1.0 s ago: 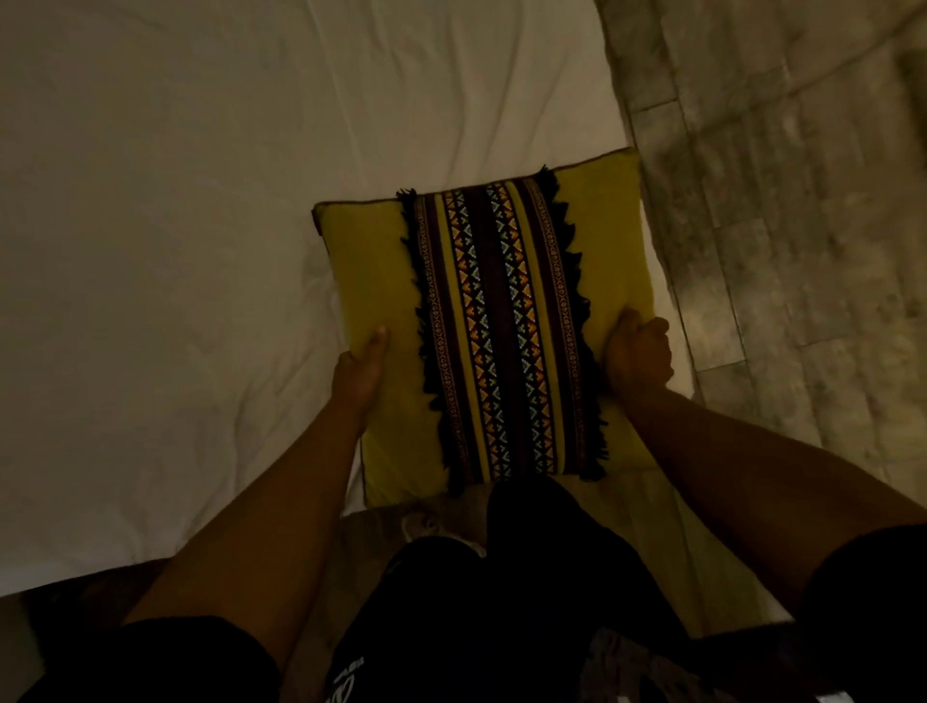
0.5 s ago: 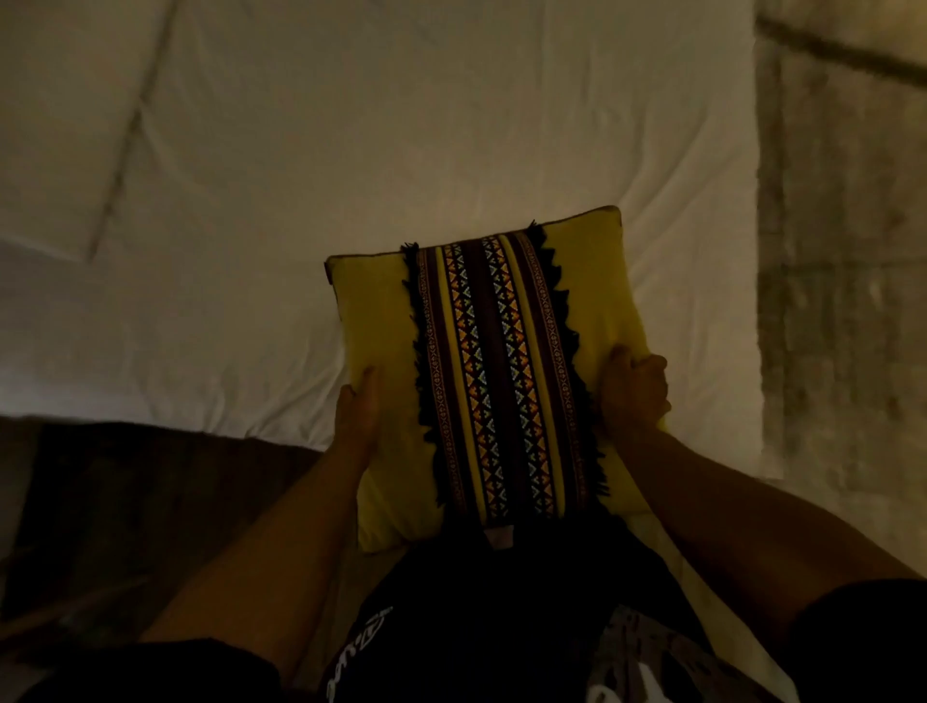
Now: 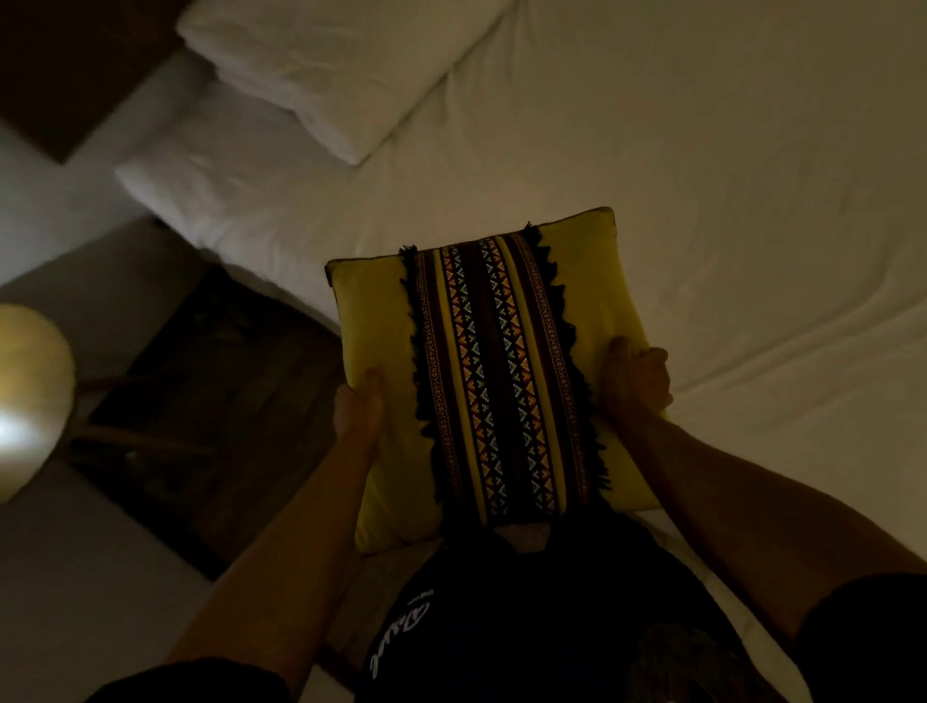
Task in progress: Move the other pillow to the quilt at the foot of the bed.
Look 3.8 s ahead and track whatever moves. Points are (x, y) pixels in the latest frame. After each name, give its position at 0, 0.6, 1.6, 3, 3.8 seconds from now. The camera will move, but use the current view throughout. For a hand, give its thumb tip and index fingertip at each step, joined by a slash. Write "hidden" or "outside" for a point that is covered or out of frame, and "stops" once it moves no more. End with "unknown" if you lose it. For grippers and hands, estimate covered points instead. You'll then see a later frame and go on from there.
yellow cushion with patterned stripe: (495, 377) (350, 298) (268, 124) outside outside
left hand: (372, 365)/(358, 385) (218, 294)/(218, 322) (163, 71)/(163, 105) outside outside
right hand: (627, 340)/(636, 358) (459, 235)/(478, 258) (365, 111)/(389, 148) outside (354, 13)/(371, 43)

